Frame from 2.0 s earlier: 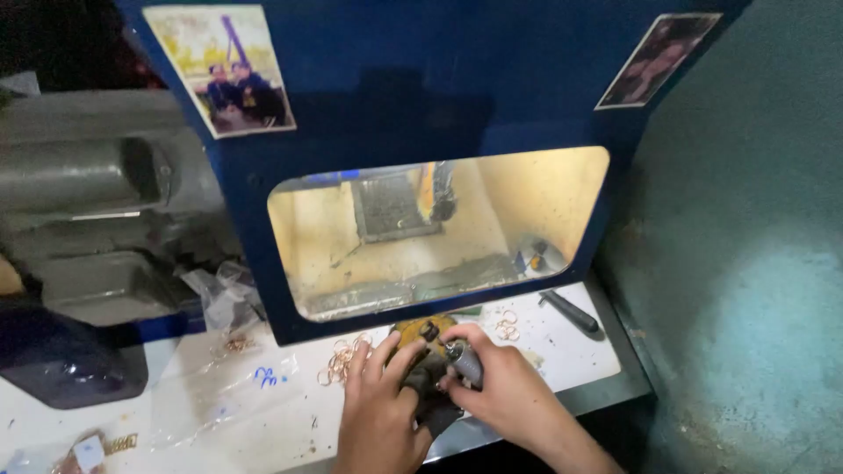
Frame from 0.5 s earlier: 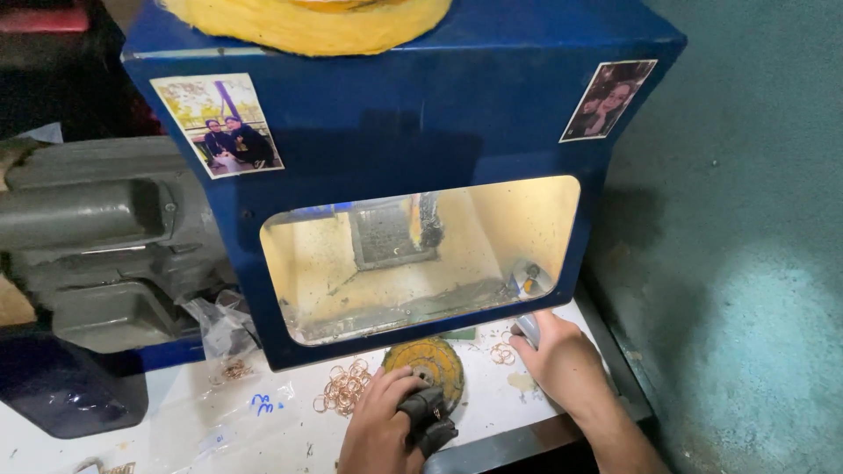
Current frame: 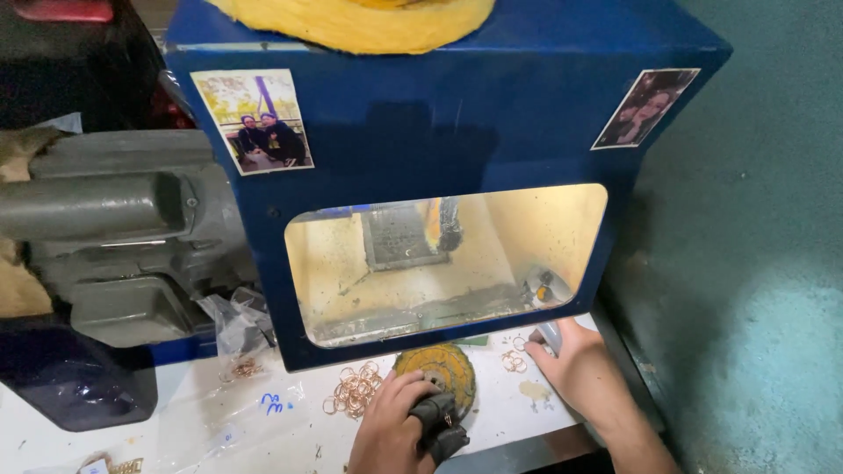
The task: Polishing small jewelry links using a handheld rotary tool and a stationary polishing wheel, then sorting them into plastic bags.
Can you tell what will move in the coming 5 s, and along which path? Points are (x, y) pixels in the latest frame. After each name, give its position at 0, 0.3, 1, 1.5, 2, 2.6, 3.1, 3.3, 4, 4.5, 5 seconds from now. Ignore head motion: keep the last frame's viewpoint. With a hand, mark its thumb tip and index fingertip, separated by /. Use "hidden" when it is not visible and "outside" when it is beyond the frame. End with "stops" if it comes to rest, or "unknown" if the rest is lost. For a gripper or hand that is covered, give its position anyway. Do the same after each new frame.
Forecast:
gray handheld rotary tool: (549, 336) (551, 340) (493, 383) (481, 384) (466, 383) (487, 394) (490, 401) (491, 401) (484, 408) (486, 410) (490, 420)
left hand: (456, 445)/(441, 400) (451, 446)/(440, 408) (457, 436)/(439, 413) (450, 437)/(445, 405) (455, 437)/(446, 407) (438, 442)/(441, 414) (423, 442)/(437, 418) (422, 443)/(438, 417) (429, 443)/(439, 426) (432, 444)/(442, 413) (433, 451)/(441, 419)
right hand: (531, 347)/(542, 343) (532, 350)/(538, 337) (476, 412)/(468, 365) (463, 422)/(460, 363) (457, 424)/(462, 363) (457, 425)/(464, 381) (464, 422)/(472, 386) (466, 424)/(473, 384) (460, 428)/(470, 395) (461, 431)/(474, 396) (468, 436)/(476, 405)

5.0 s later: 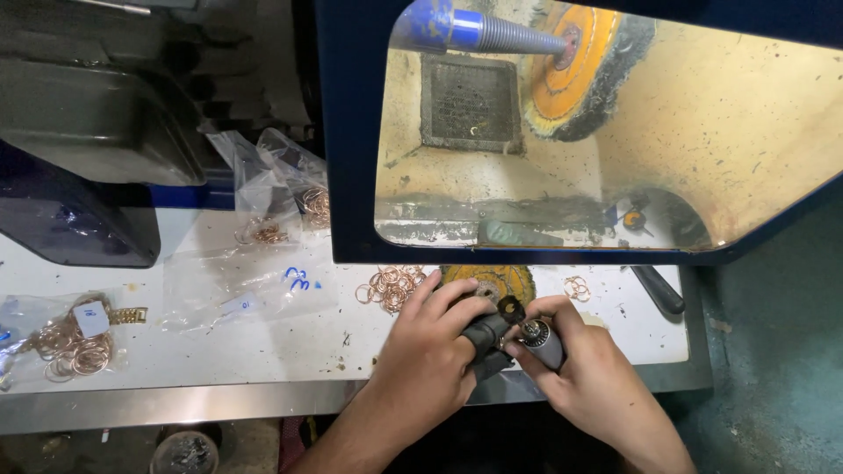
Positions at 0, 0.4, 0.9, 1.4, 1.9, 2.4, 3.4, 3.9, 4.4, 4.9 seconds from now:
gray handheld rotary tool: (543, 342) (561, 320) (570, 308) (560, 305) (596, 303) (582, 291) (569, 346) stops
left hand: (475, 361)/(491, 332) (472, 357)/(488, 334) (482, 355)/(487, 340) (480, 354)/(485, 340) (501, 357)/(494, 341) (501, 352)/(497, 330) (474, 356)/(501, 341) (474, 361)/(504, 338) (472, 362)/(513, 332) (473, 362)/(508, 337)
right hand: (512, 352)/(530, 324) (508, 349)/(547, 299) (522, 327)/(555, 284) (503, 342)/(549, 283) (589, 312)/(603, 276) (561, 292)/(586, 277) (542, 349)/(561, 329) (542, 354)/(563, 329) stops

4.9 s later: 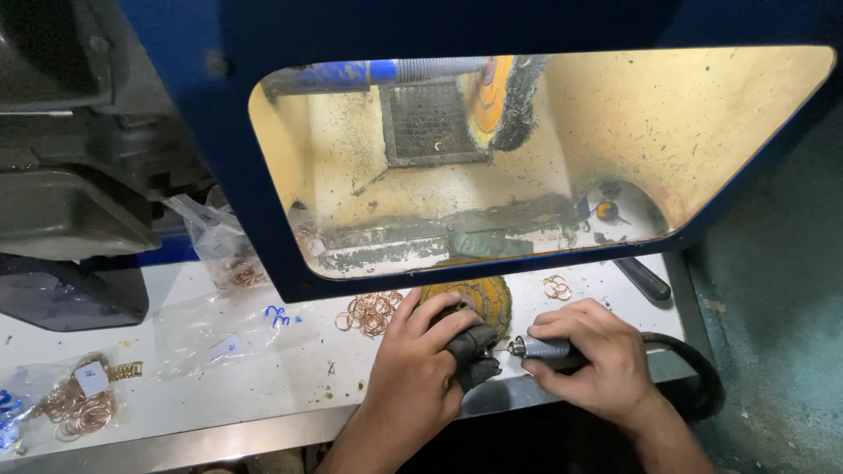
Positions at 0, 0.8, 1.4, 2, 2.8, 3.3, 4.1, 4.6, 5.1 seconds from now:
left hand: (449, 376)/(481, 347) (456, 373)/(490, 343) (457, 368)/(490, 340) (456, 371)/(485, 345) (463, 367)/(489, 341) (471, 362)/(489, 342) (459, 369)/(483, 346) (477, 364)/(493, 342) (483, 363)/(493, 339)

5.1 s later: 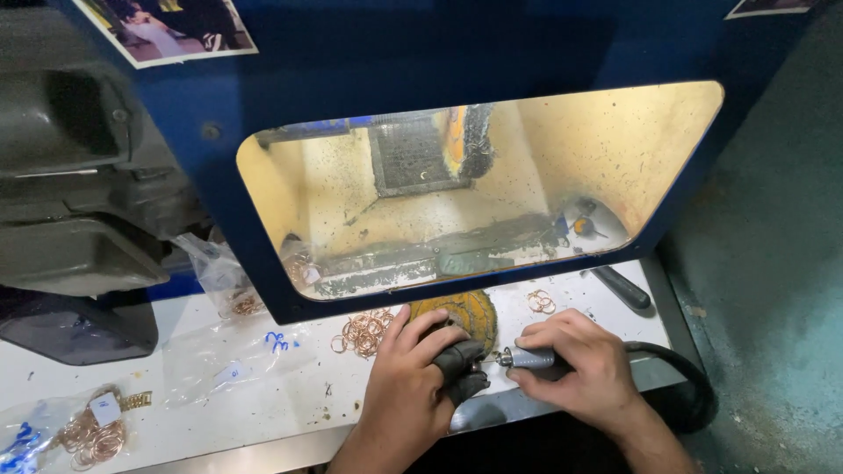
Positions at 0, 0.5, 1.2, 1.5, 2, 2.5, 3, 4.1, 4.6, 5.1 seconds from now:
gray handheld rotary tool: (532, 358) (533, 361) (532, 361) (570, 350) (599, 328) (602, 325) (614, 311) (508, 323) (557, 338) (501, 342)
small copper jewelry links: (540, 302) (540, 302) (540, 302) (540, 302) (540, 302) (540, 302) (540, 302) (463, 343) (465, 348) (466, 355)
left hand: (471, 377)/(479, 354) (481, 378)/(481, 355) (470, 377)/(481, 353) (482, 381)/(476, 357) (471, 378)/(476, 359) (384, 353)/(374, 318) (377, 373)/(350, 327) (397, 386)/(381, 364) (449, 404)/(460, 347) (441, 409)/(460, 355)
right hand: (509, 368)/(522, 343) (507, 374)/(523, 348) (506, 371)/(521, 348) (547, 358)/(565, 333) (577, 327)/(604, 311) (583, 324)/(604, 310) (576, 318)/(606, 288) (481, 338)/(477, 303) (525, 341)/(526, 316) (476, 358)/(471, 325)

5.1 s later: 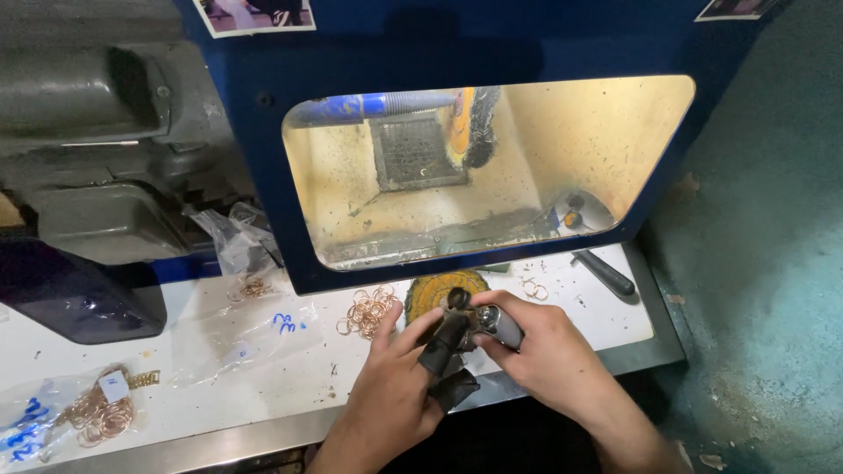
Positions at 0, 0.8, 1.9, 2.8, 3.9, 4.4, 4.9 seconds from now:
gray handheld rotary tool: (501, 325) (500, 328) (581, 290) (558, 281) (515, 334) (507, 335) (505, 340)
left hand: (445, 388)/(464, 336) (438, 374)/(447, 316) (465, 363)/(458, 334) (472, 364)/(460, 330) (452, 367)/(454, 341) stops
right hand: (477, 341)/(473, 310) (476, 349)/(478, 313) (558, 296)/(563, 270) (530, 300)/(555, 281) (484, 350)/(499, 321) (476, 349)/(494, 320) (481, 354)/(487, 327)

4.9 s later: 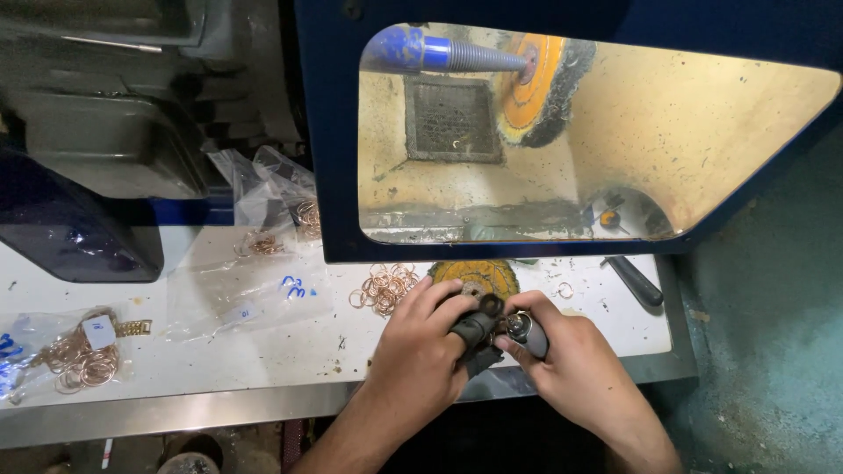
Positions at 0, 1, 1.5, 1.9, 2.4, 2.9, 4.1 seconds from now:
gray handheld rotary tool: (527, 334) (543, 309) (575, 307) (556, 292) (583, 304) (553, 341) (558, 340)
left hand: (475, 353)/(476, 328) (476, 354)/(479, 330) (487, 356)/(482, 329) (494, 350)/(492, 324) (502, 351)/(494, 326) (480, 347)/(492, 330) (470, 352)/(494, 324)
right hand: (499, 346)/(509, 319) (496, 339)/(537, 286) (563, 313)/(587, 287) (540, 298)/(563, 278) (573, 315)/(583, 289) (527, 346)/(546, 322) (529, 349)/(546, 322)

